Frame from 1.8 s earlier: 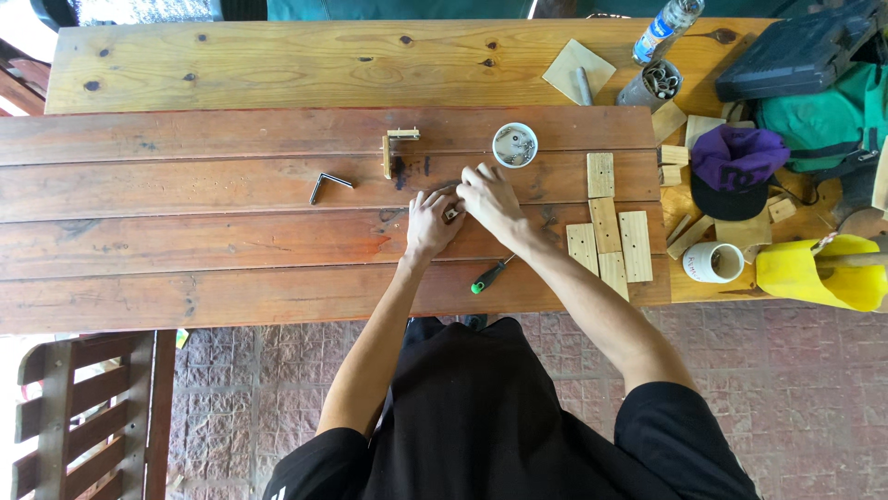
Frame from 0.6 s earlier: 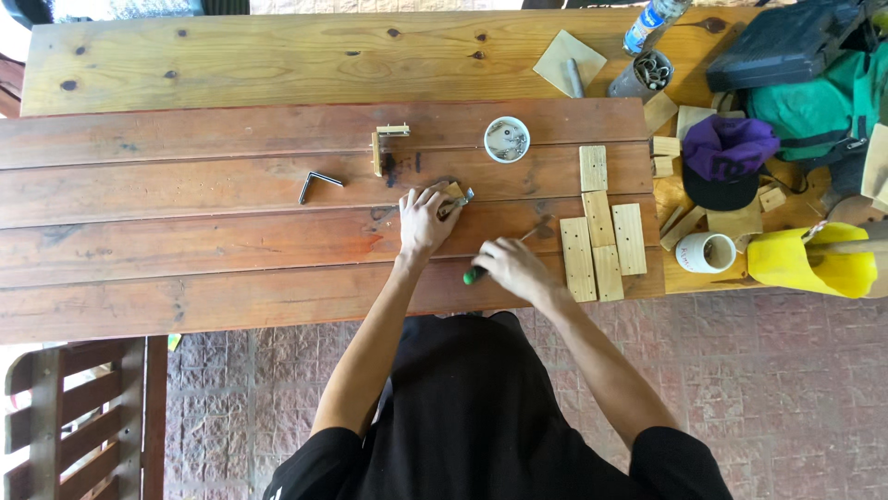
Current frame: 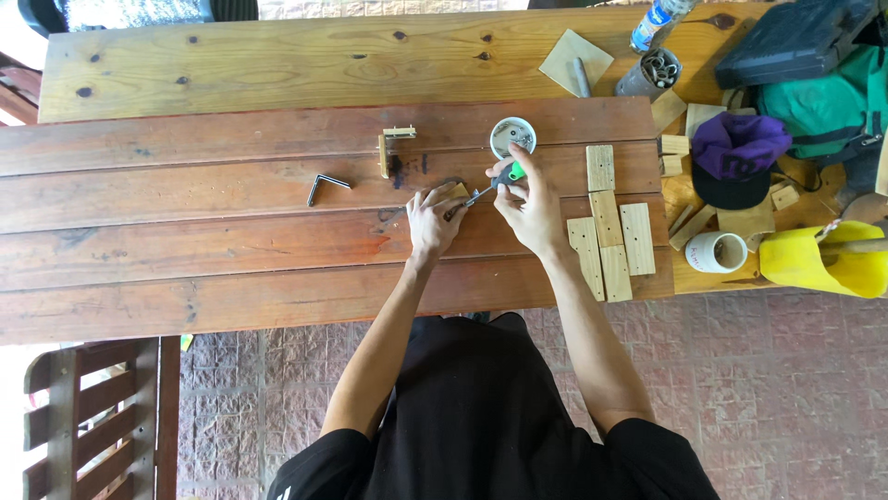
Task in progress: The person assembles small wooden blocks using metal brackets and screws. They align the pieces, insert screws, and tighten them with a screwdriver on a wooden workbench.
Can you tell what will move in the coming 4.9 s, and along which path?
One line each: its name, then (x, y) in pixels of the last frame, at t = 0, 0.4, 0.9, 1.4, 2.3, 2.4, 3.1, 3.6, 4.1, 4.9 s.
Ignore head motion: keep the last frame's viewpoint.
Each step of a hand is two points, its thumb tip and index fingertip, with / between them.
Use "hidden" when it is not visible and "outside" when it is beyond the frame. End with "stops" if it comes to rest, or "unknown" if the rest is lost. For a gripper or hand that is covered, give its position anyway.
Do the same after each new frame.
screwdriver with black and green handle: (497, 183) (493, 181) (494, 187) (478, 174) (485, 175) (482, 175) (477, 184) (483, 186) (477, 181) hidden
right hand: (501, 189)/(513, 143) (499, 186)/(505, 144) (484, 183)/(500, 161) (490, 161)/(472, 157) (468, 159)/(467, 159) (473, 158)/(479, 158) (479, 185)/(476, 184) (485, 181)/(490, 185) (471, 173)/(474, 178) (472, 175)/(472, 179)

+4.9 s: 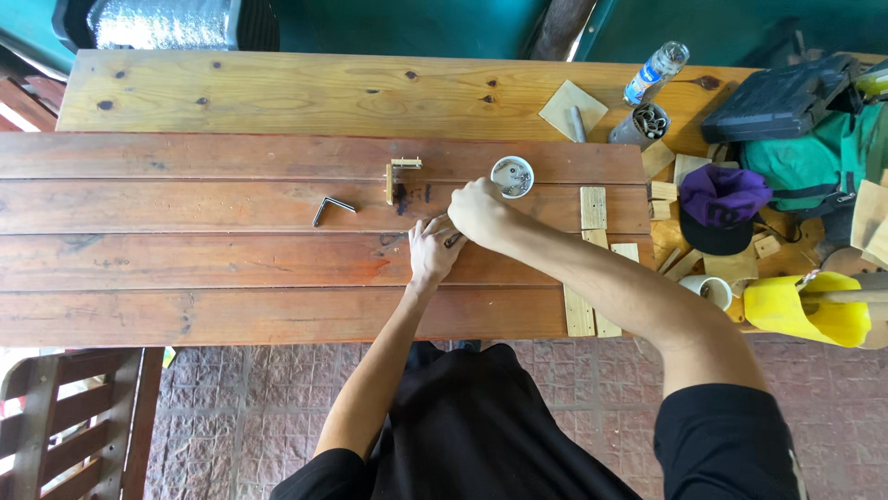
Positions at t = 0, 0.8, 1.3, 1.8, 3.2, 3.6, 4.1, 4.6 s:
screwdriver with black and green handle: hidden (489, 224) (530, 273) (514, 264) (491, 252) (489, 254) (482, 264) (479, 276)
long drilled wooden block: (445, 225) (453, 223) (453, 226) (442, 219) (431, 183) (435, 188) (437, 195) (433, 202)
metal L-bracket: (452, 239) (456, 236) (460, 234) (453, 209) (456, 188) (462, 194) (462, 203) (458, 212)
left hand: (467, 235)/(460, 230) (466, 238)/(457, 227) (453, 242)/(449, 208) (454, 211)/(449, 201) (436, 193)/(438, 182) (442, 198)/(445, 178) (437, 199)/(438, 188) (433, 210)/(437, 194)
right hand: (471, 205)/(471, 210) (491, 226)/(493, 228) (535, 288)/(532, 285) (519, 287)/(518, 277) (507, 272)/(495, 256) (495, 275)/(493, 252) (488, 285)/(483, 267) (493, 288)/(488, 290)

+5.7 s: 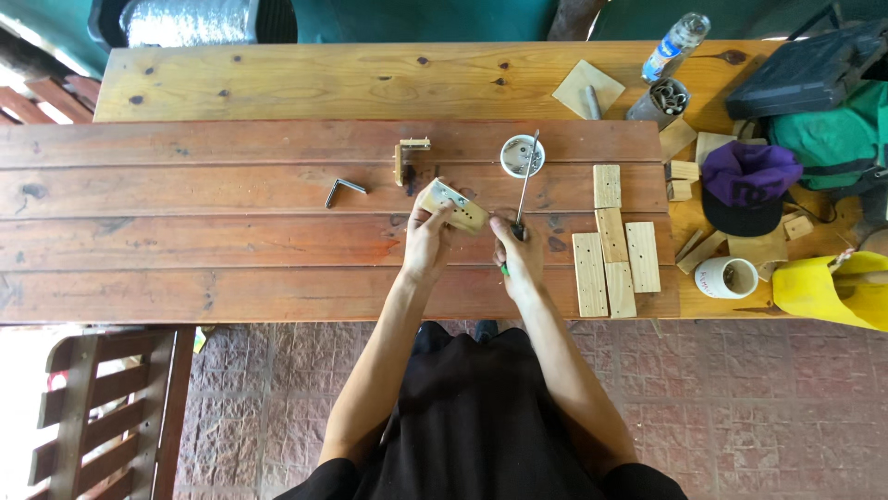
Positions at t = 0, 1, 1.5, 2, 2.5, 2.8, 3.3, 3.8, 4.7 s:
screwdriver with black and green handle: (522, 203) (498, 190) (491, 197) (507, 211) (525, 227) (527, 228) (530, 235) stops
left hand: (455, 203)/(443, 184) (445, 220)/(439, 209) (447, 224)/(437, 204) (441, 221)/(429, 204) stops
right hand: (494, 220)/(495, 216) (485, 210)/(489, 205) (480, 218)/(488, 206) (503, 226)/(509, 220) (532, 247)/(532, 229) (534, 244)/(534, 231) (530, 192)/(528, 189) (508, 168)/(506, 168) (482, 219)/(482, 211)

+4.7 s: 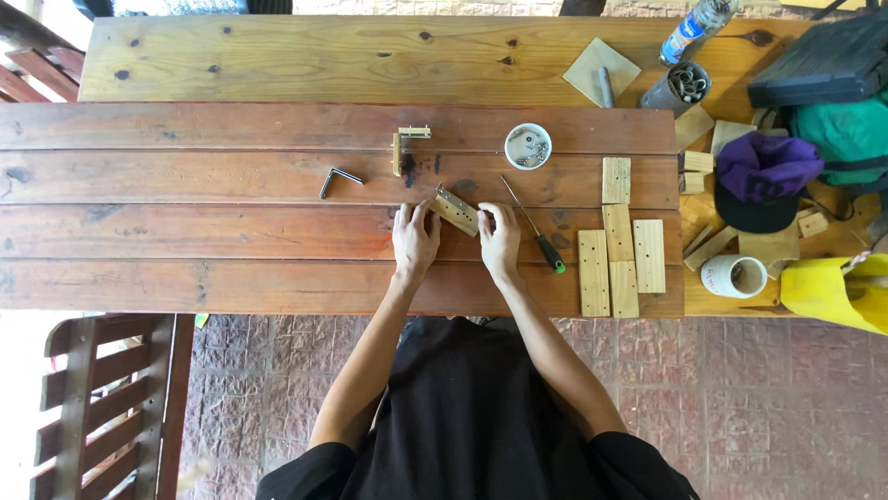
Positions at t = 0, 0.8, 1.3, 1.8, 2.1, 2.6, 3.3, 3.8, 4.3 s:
short drilled wooden block: (616, 181) (616, 181) (616, 181) (616, 181) (616, 181) (616, 181) (615, 175) (462, 243) (413, 220)
left hand: (436, 215)/(430, 200) (434, 220)/(423, 204) (434, 220)/(423, 195) (442, 229)/(430, 217) (454, 233)/(442, 209) (458, 237)/(439, 207) (454, 234)/(434, 206) (432, 233)/(422, 212) (404, 222)/(400, 220)
right hand: (482, 210)/(482, 202) (514, 148)/(513, 148) (462, 226)/(475, 203) (471, 226)/(475, 197) (488, 243)/(496, 219) (505, 281)/(509, 262) (603, 197)/(627, 189) (472, 259)/(482, 237) (457, 229)/(471, 193)

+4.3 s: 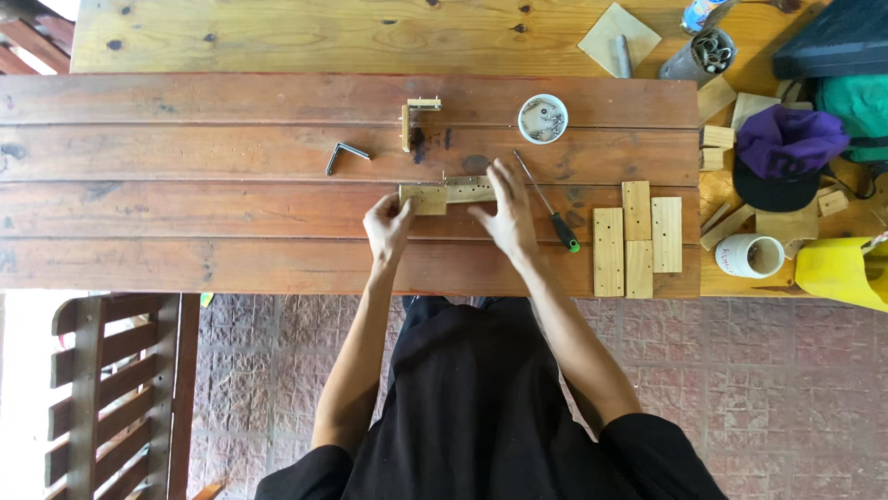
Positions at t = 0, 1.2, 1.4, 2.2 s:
long drilled wooden block: (470, 189) (468, 201) (466, 203) (458, 217)
short drilled wooden block: (423, 200) (429, 175) stops
left hand: (414, 202)/(411, 200) (429, 182)/(426, 171) (441, 185)/(434, 172) (439, 187)/(436, 182)
right hand: (470, 209)/(485, 171) (468, 219)/(482, 194) (465, 223)/(477, 198) (448, 225)/(464, 203)

